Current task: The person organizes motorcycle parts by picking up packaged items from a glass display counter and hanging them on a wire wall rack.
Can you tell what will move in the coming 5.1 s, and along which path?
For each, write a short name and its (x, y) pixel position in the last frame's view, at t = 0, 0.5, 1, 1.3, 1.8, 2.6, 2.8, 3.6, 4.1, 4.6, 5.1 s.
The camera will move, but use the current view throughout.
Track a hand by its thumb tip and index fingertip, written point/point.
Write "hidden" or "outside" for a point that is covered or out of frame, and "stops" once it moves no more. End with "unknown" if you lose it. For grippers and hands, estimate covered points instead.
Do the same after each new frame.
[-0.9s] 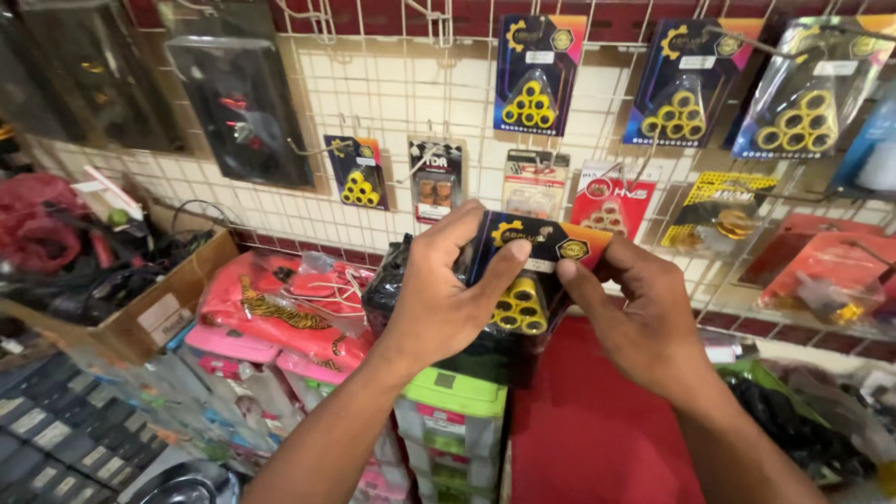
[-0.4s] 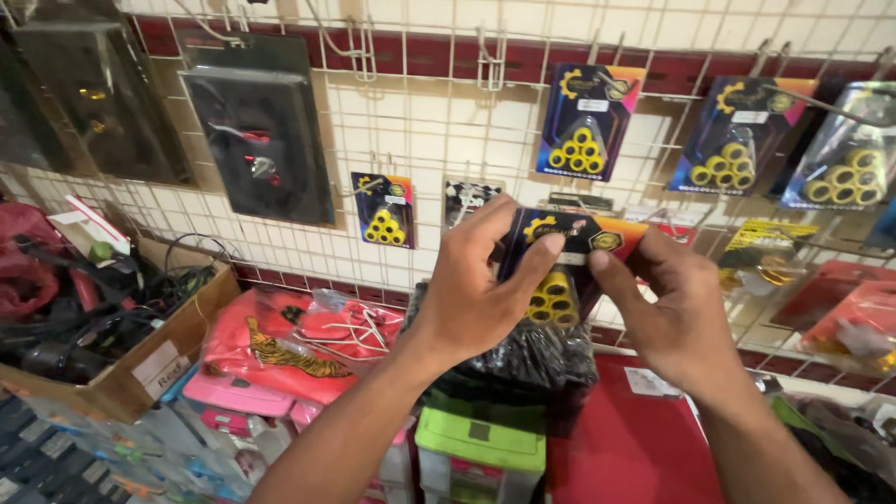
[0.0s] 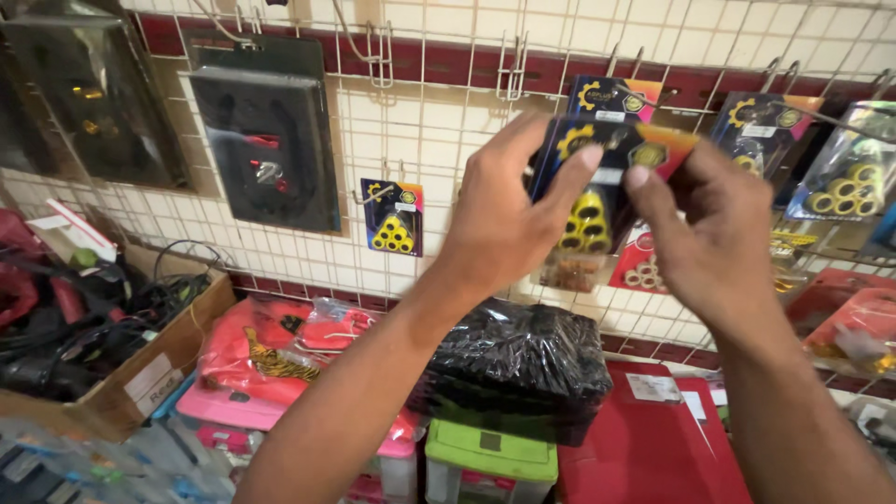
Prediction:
carded blister pack of yellow rollers: (599, 188) (637, 136) (653, 146) (651, 151) (587, 309) (594, 332) (594, 329) (567, 213) (581, 182) (552, 196) (548, 200)
carded blister pack of yellow rollers: (610, 106) (610, 106) (610, 106) (610, 106) (610, 106) (610, 106) (610, 106) (610, 106) (610, 106) (605, 132) (606, 140)
left hand: (599, 154)/(594, 145) (641, 92)/(635, 83) (676, 97)/(663, 90) (680, 95)/(672, 90) (617, 92)/(613, 90) (580, 171)/(602, 193) (573, 169)/(601, 204) (579, 16)/(593, 69) (577, 144)/(588, 146) (549, 152)/(555, 159) (545, 155)/(552, 161)
right hand: (634, 170)/(629, 141) (671, 112)/(658, 101) (693, 115)/(674, 117) (689, 122)/(668, 109) (651, 138)/(628, 145) (701, 165)/(689, 156) (688, 158)/(679, 152) (613, 169)/(617, 149) (648, 152)/(631, 166) (622, 135)/(650, 125) (639, 129)/(651, 128)

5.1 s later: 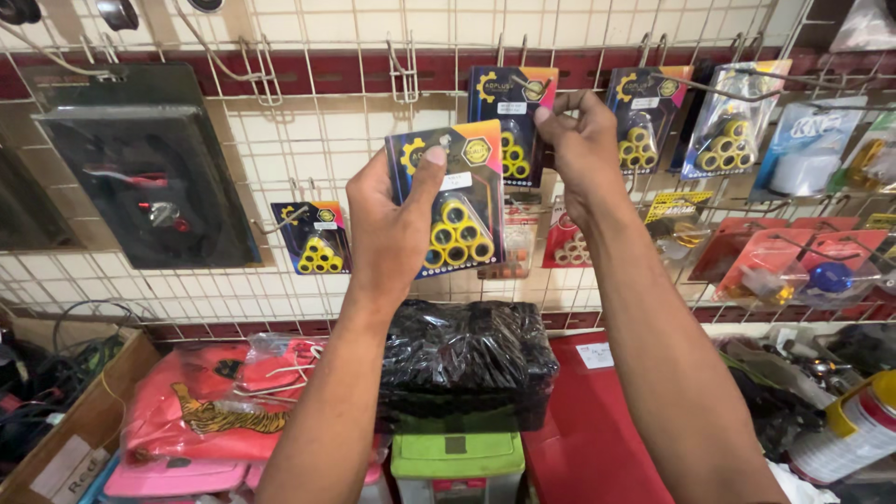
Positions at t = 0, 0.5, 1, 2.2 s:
carded blister pack of yellow rollers: (451, 199) (455, 195) (468, 195) (484, 224)
carded blister pack of yellow rollers: (510, 125) (553, 115) (737, 146) (746, 162)
left hand: (439, 152)/(449, 157) (445, 149)/(453, 151) (456, 148)/(461, 153) (474, 179)/(476, 188)
right hand: (539, 110)/(550, 108) (599, 84)/(613, 79) (792, 120)/(813, 116) (799, 139)/(818, 137)

